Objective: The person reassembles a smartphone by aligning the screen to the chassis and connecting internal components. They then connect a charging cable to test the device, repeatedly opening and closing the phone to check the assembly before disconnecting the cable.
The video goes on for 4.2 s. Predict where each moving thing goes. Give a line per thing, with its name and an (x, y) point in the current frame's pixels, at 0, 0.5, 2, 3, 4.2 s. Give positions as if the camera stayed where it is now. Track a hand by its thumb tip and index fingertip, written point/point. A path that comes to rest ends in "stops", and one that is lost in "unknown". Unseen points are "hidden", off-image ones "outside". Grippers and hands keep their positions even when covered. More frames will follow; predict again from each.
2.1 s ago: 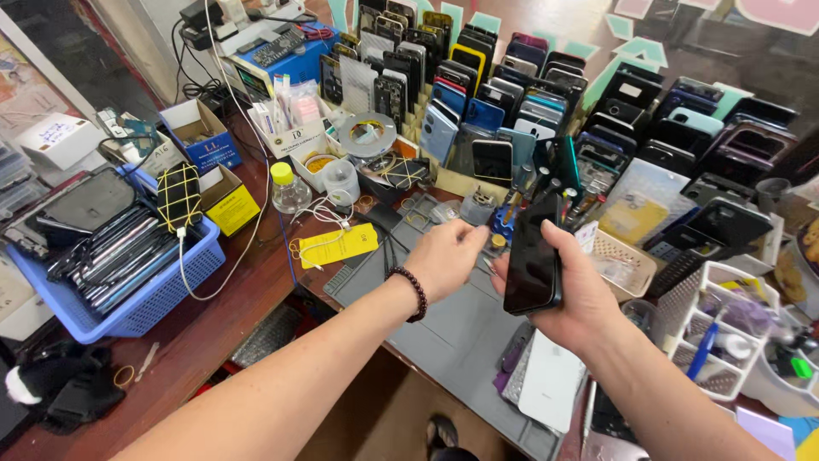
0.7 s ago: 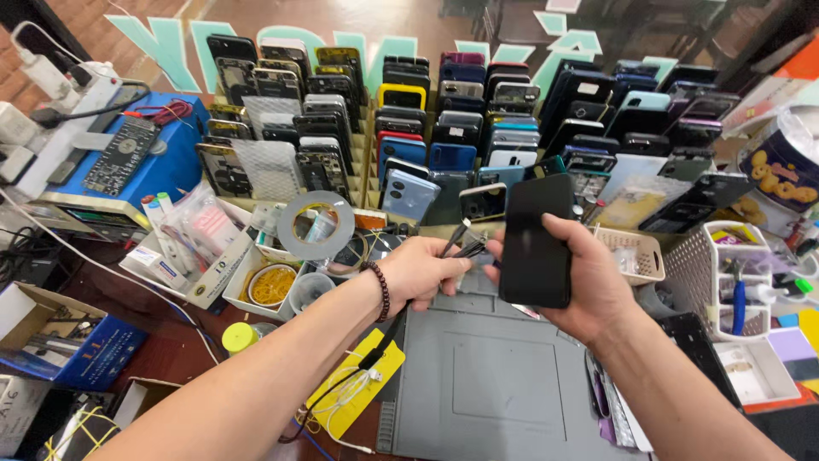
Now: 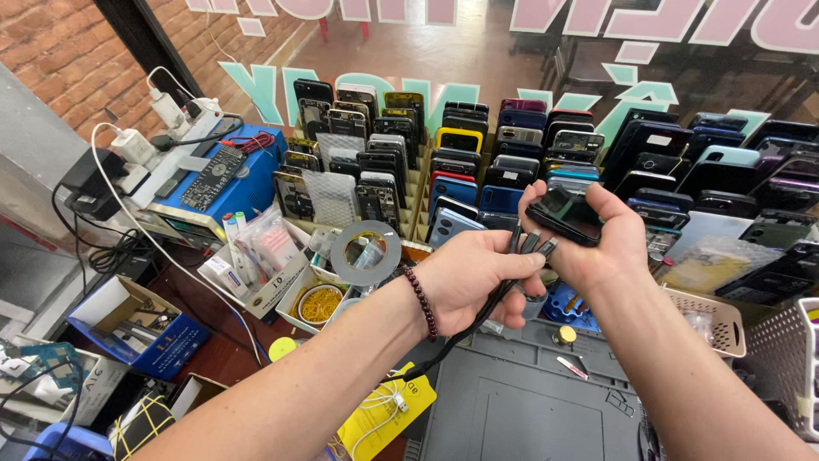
black smartphone with loose screen: (564, 215) (558, 208) (544, 214) (508, 240) (515, 239)
black multi-head charging cable: (471, 325) (474, 316) (491, 347) (500, 382) (513, 379)
left hand: (538, 257)/(537, 265) (542, 245)/(539, 259) (501, 230)/(482, 223) (530, 256)/(524, 235) (499, 249)/(509, 227)
right hand: (592, 189)/(552, 186) (586, 175)/(544, 177) (564, 175)/(518, 187) (536, 207)/(496, 219) (536, 205)/(503, 233)

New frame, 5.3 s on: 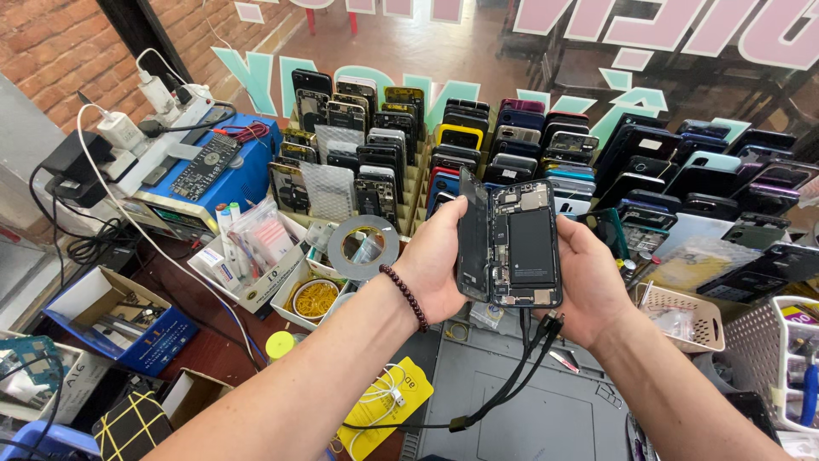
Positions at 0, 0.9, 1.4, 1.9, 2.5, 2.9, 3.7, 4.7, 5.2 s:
black smartphone with loose screen: (514, 242) (514, 243) (525, 241) (535, 237) (547, 230) (546, 235) (548, 243) (479, 241) (474, 252)
black multi-head charging cable: (516, 375) (516, 374) (519, 374) (522, 376) (528, 373) (527, 376) (522, 380) (497, 367) (489, 375)
left hand: (467, 200)/(509, 213) (464, 203)/(511, 212) (476, 196)/(520, 207) (489, 191)/(520, 208) (500, 182)/(530, 198) (502, 186)/(530, 203) (540, 194)/(511, 199) (494, 215)/(478, 221) (493, 225)/(473, 228)
right hand: (557, 216)/(515, 220) (562, 216)/(517, 220) (568, 213)/(523, 211) (575, 208)/(529, 211) (587, 199)/(542, 203) (586, 205)/(540, 209) (582, 214)/(534, 222) (504, 211)/(478, 226) (500, 221)/(474, 234)

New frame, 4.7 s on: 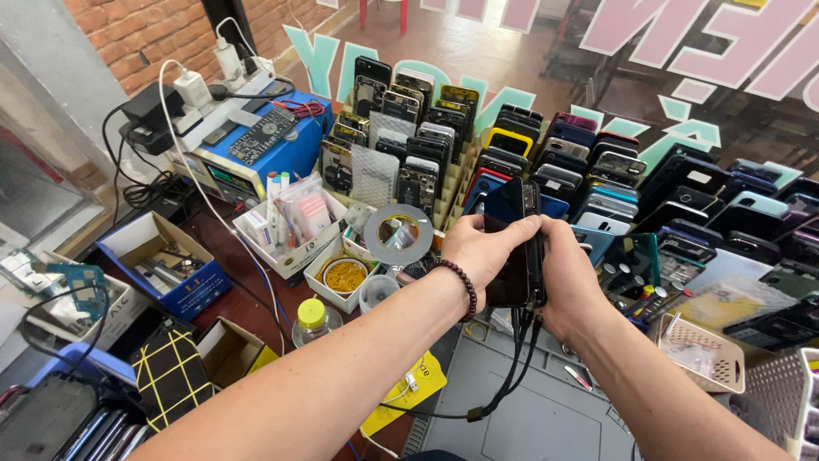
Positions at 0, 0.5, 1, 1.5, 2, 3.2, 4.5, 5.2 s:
black smartphone with loose screen: (514, 245) (507, 254) (510, 253) (515, 265) (527, 276) (502, 257) (480, 202) (467, 176)
black multi-head charging cable: (514, 369) (505, 375) (504, 375) (502, 394) (528, 403) (509, 401) (476, 354) (500, 316)
left hand: (535, 221)/(515, 226) (533, 230)/(508, 232) (530, 231)/(491, 226) (489, 242)/(502, 249) (494, 244)/(542, 257) (467, 223)/(515, 230) (433, 171)/(501, 180) (437, 159)/(482, 151)
right hand: (544, 219)/(515, 230) (539, 229)/(510, 237) (542, 230)/(509, 234) (550, 248)/(524, 250) (565, 247)/(537, 252) (547, 253)/(526, 240) (496, 281)/(508, 270) (522, 238)/(508, 254)

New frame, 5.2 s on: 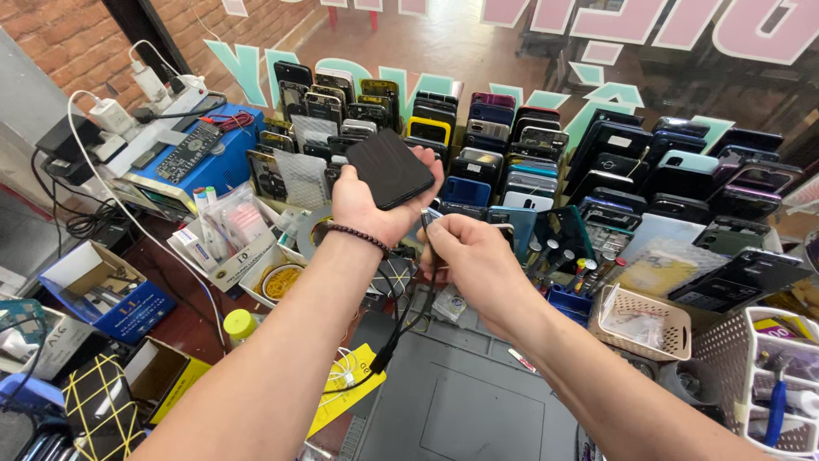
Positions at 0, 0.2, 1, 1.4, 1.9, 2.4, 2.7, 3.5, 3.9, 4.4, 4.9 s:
black smartphone with loose screen: (390, 169) (400, 180) (391, 176) (378, 182) (369, 193) (381, 219) (377, 223) (404, 229) stops
black multi-head charging cable: (416, 307) (412, 306) (402, 305) (395, 315) (383, 322) (382, 347) (375, 347) (397, 352) stops
left hand: (359, 155)/(399, 142) (366, 166)/(412, 152) (347, 162)/(413, 156) (332, 163)/(398, 165) (320, 171)/(382, 175) (346, 188)/(390, 196) (342, 188)/(387, 195) (378, 212)/(388, 193) (383, 222)/(389, 197) stops
right hand: (430, 226)/(421, 244) (426, 227)/(417, 248) (407, 229)/(401, 250) (397, 234)/(391, 253) (397, 252)/(389, 263) (414, 215)/(383, 224) (403, 222)/(377, 224) (428, 224)/(409, 216) (431, 227)/(411, 217) stops

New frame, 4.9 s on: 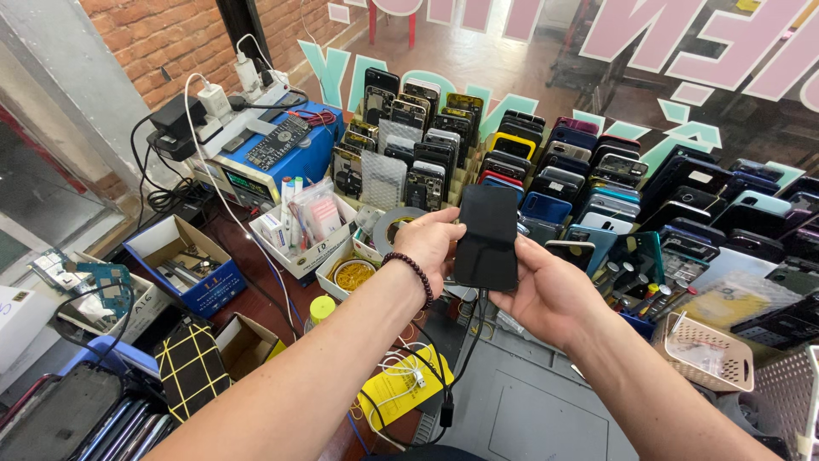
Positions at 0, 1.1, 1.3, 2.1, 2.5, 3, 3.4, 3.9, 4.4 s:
left hand: (463, 226)/(460, 209) (462, 234)/(464, 211) (459, 234)/(461, 211) (482, 223)/(476, 233) (480, 223)/(473, 234) (443, 217)/(458, 226) (440, 214)/(457, 221) (445, 216)/(461, 222) (457, 231)/(459, 215)
right hand: (522, 238)/(498, 229) (517, 242)/(495, 236) (517, 240)/(493, 238) (501, 238)/(484, 227) (500, 242)/(483, 229) (504, 240)/(486, 225) (509, 238)/(489, 219) (515, 241)/(493, 221) (515, 239)/(494, 219)

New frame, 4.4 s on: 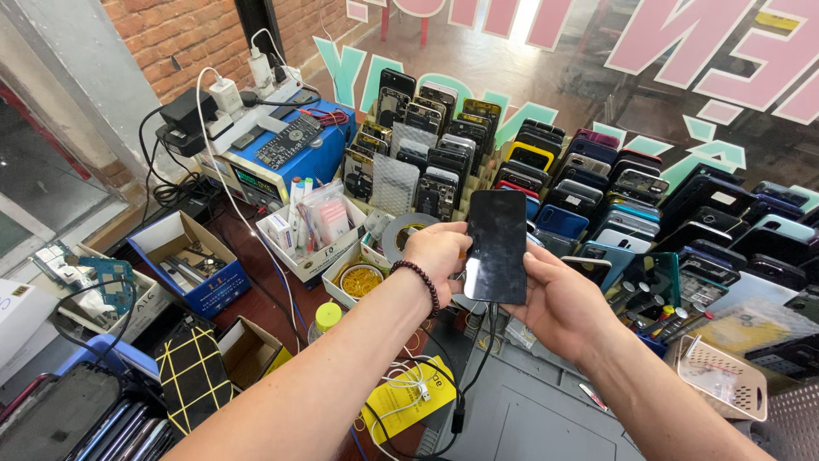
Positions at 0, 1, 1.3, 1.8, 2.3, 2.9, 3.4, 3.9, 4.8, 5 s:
black smartphone with loose screen: (495, 247) (488, 247) (485, 249) (482, 249) (484, 249) (503, 248) (525, 257) (537, 261) (549, 255) (553, 250)
black multi-head charging cable: (481, 364) (479, 367) (481, 371) (482, 373) (483, 372) (498, 373) (516, 383) (525, 388) (535, 390) (538, 387)
left hand: (468, 241)/(471, 224) (506, 236)/(475, 232) (507, 238)/(495, 241) (502, 236)/(491, 244) (501, 235)/(492, 244) (503, 231)/(501, 242) (504, 227)/(513, 241) (509, 225)/(516, 242) (506, 218)/(530, 230) (508, 216)/(532, 227)
right hand: (529, 253)/(507, 231) (517, 252)/(495, 234) (509, 253)/(489, 241) (505, 253)/(486, 240) (509, 253)/(490, 237) (532, 234)/(500, 237) (555, 226)/(511, 232) (575, 236)/(525, 240) (582, 224)/(539, 226) (587, 219)/(541, 223)

